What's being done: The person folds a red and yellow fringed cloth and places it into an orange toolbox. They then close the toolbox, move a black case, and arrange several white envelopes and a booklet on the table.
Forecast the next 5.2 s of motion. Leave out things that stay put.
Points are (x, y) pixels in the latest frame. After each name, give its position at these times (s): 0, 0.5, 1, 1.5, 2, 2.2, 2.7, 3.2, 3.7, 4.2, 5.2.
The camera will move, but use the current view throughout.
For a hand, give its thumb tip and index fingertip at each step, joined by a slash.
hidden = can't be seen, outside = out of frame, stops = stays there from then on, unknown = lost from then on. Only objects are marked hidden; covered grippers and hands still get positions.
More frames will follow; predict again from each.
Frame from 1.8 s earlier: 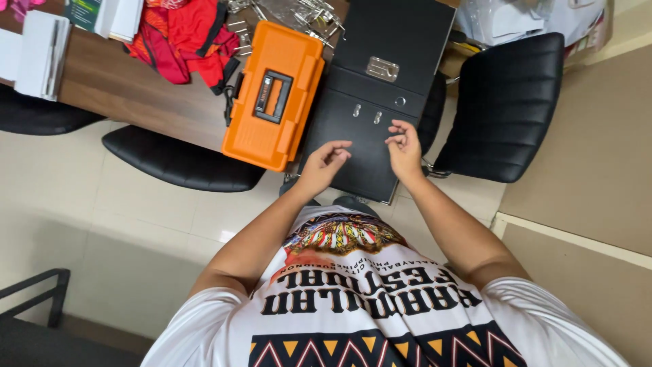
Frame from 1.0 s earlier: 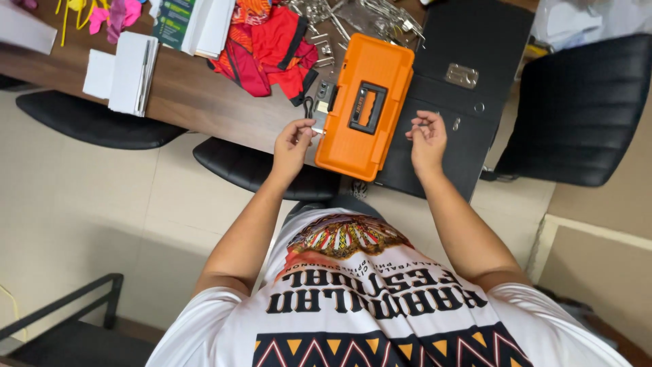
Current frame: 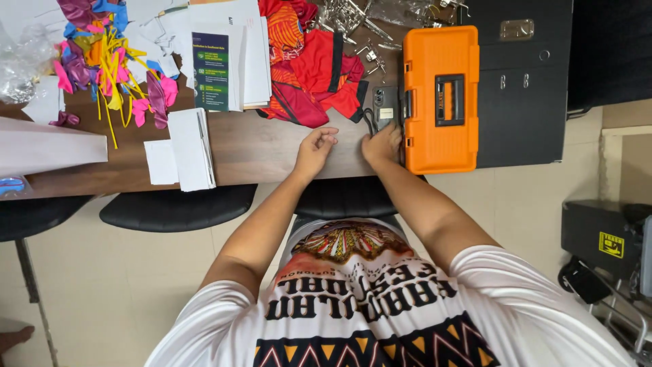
dark smartphone with strap: (385, 107) (388, 95) (373, 101) (384, 83) (455, 64) (460, 62) (455, 67) (428, 70) (405, 83) stops
green and navy booklet: (211, 71) (211, 71) (211, 71) (211, 71) (211, 71) (211, 71) (211, 71) (211, 71) (211, 71) (211, 71) (219, 39)
left hand: (333, 138)/(336, 131) (327, 142)/(331, 135) (344, 128)/(341, 121) (359, 117)/(352, 100) (420, 93)/(415, 75) (424, 91)/(417, 73) (420, 85)/(409, 73) (353, 108)/(350, 99) (265, 135)/(264, 124) (216, 138)/(216, 129) (190, 130)/(193, 122)
right hand: (368, 133)/(393, 117) (369, 124)/(403, 109) (352, 130)/(387, 118) (353, 130)/(383, 100) (420, 98)/(453, 83) (420, 95)/(455, 79) (417, 94)/(453, 81) (397, 105)/(447, 69) (312, 116)/(313, 83) (273, 118)/(274, 94) (221, 69)/(252, 55)

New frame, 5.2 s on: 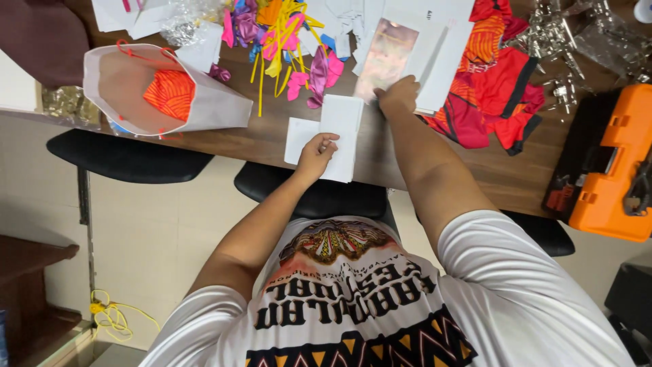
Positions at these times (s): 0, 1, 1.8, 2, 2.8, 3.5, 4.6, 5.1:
green and navy booklet: (385, 61) (432, 137) (329, 126) (326, 127) (323, 102) (255, 119) (286, 94) (272, 119)
white envelope: hidden (391, 71) (391, 71) (388, 64) (349, 118) (284, 123) (298, 95) (283, 118)
white envelope: hidden hidden hidden hidden (391, 67) (368, 62) (322, 118) (307, 133)
white envelope: hidden hidden hidden hidden hidden hidden (367, 64) (382, 56)
left hand: (335, 146)/(338, 138) (326, 153)/(327, 143) (322, 144)/(325, 133) (318, 144)/(321, 133) (339, 134)/(337, 123) (275, 143)/(278, 128) (313, 136)/(310, 118) (299, 156)/(306, 150)
right hand: (373, 89)/(407, 80) (435, 162)/(442, 153) (383, 102)/(410, 96) (395, 95)/(408, 95) (365, 155)/(372, 148) (373, 94)/(386, 92) (341, 142)/(347, 129) (367, 89)/(391, 78)

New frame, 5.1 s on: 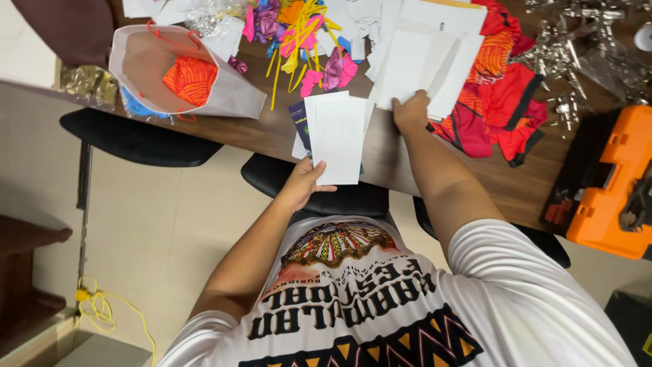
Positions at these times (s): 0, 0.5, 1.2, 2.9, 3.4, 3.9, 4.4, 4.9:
green and navy booklet: (300, 122) (286, 114) (339, 100) (336, 100) (332, 99) (369, 110) (396, 124) (423, 138)
white envelope: (311, 122) (295, 114) (351, 107) (346, 105) (342, 104) hidden hidden hidden
white envelope: (338, 141) (326, 125) (366, 130) (363, 117) (359, 116) hidden hidden hidden
white envelope: (413, 69) (422, 69) (401, 132) (388, 123) (385, 121) hidden hidden hidden
white envelope: hidden hidden hidden (450, 118) (445, 116) (398, 129) (406, 141) (427, 147)
left hand: (323, 161)/(330, 155) (315, 150)/(319, 143) (363, 147)/(367, 139) (365, 145)/(367, 134) (363, 144)/(365, 133) (375, 155)/(379, 145) (388, 172)/(393, 149) (389, 157)/(384, 139)
right hand: (393, 100)/(418, 91) (409, 102)/(423, 103) (415, 164)/(420, 145) (440, 152)/(446, 141) (435, 151)/(441, 138) (392, 161)/(401, 144) (414, 155)/(425, 128) (432, 159)/(439, 140)

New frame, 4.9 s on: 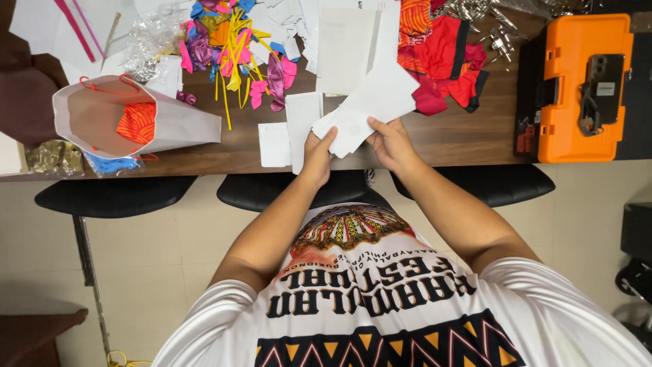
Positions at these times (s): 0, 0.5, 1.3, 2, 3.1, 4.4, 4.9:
green and navy booklet: (361, 103) (391, 109) (381, 124) (325, 99) (350, 50) hidden hidden
white envelope: (367, 110) (395, 105) (373, 107) (352, 109) (315, 67) (345, 126) (340, 125)
left hand: (336, 130)/(328, 115) (367, 144)/(366, 131) (371, 180)/(362, 125) (353, 130)/(347, 114) (323, 91)/(313, 75) (329, 141)/(328, 127) (323, 138)/(321, 126)
right hand: (372, 119)/(375, 100) (415, 93)/(396, 96) (386, 105)/(375, 99) (360, 97)/(375, 61) (385, 80)/(349, 70) (356, 139)/(361, 127) (354, 138)/(363, 120)

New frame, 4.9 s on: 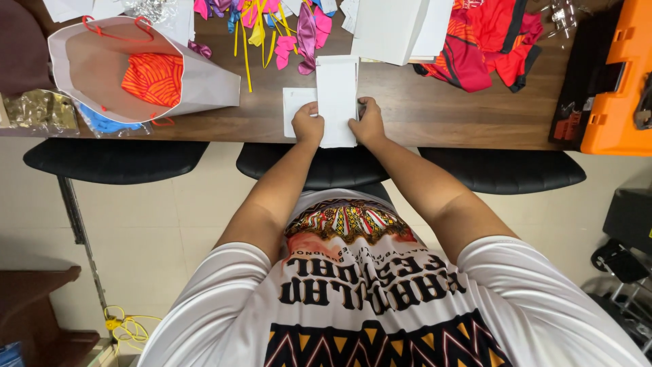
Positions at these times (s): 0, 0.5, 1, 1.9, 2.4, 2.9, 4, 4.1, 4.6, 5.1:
shiny purple balloon: (307, 38) (307, 38) (307, 38) (307, 38) (307, 38) (307, 38) (307, 38) (307, 38) (304, 41) (229, 24)
pink balloon: (323, 26) (323, 26) (323, 26) (323, 26) (323, 26) (323, 26) (323, 26) (323, 26) (321, 35) (280, 44)
pink balloon: (284, 50) (284, 50) (284, 50) (284, 50) (284, 50) (284, 50) (284, 50) (284, 50) (289, 55) (304, 52)
left hand: (318, 117)/(316, 104) (316, 122)/(312, 112) (314, 148)/(315, 143) (312, 152)/(314, 147) (316, 150)/(313, 143) (314, 150)/(312, 142) (313, 106)/(306, 91) (315, 104)/(312, 87) (308, 76)/(308, 67) (286, 70)/(277, 43)
right hand: (351, 119)/(362, 100) (345, 121)/(360, 102) (352, 146)/(352, 131) (347, 151)/(360, 126) (351, 149)/(358, 124) (352, 147)/(354, 125) (352, 109)/(355, 98) (351, 109)/(354, 97) (374, 123)/(374, 114) (394, 103)/(393, 93)

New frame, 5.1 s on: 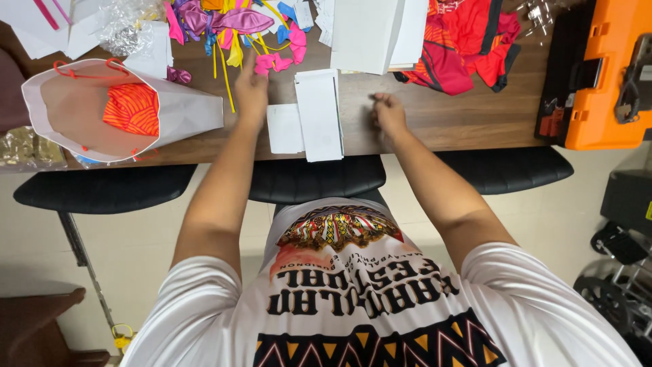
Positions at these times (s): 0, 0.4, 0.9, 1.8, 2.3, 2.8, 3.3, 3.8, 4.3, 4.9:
long off-white envelope: (362, 33) (359, 25) (396, 80) (346, 112) (312, 118) (244, 115) (239, 116) (251, 101) (256, 96) hidden
long off-white envelope: hidden hidden (322, 48) (322, 48) (322, 48) (290, 51) (297, 41) (295, 90) (267, 118) (263, 125)
pink balloon: (270, 63) (222, 78) stops
left hand: (264, 78)/(254, 52) (299, 149)/(300, 131) (340, 125)/(344, 112) (341, 150)/(324, 116) (324, 150)/(298, 122) (258, 144)/(233, 124) (251, 139)/(231, 120) (264, 132)/(243, 113) (284, 141)/(269, 119) (267, 133)/(273, 116)
right hand: (377, 104)/(375, 94) (373, 63)/(381, 47) (406, 101)/(425, 85) (398, 124)/(365, 118) (323, 127)/(326, 121) (303, 81)/(312, 76) (301, 80)/(329, 73) (316, 103)/(322, 77) (298, 131)/(297, 120) (293, 136)/(293, 121)

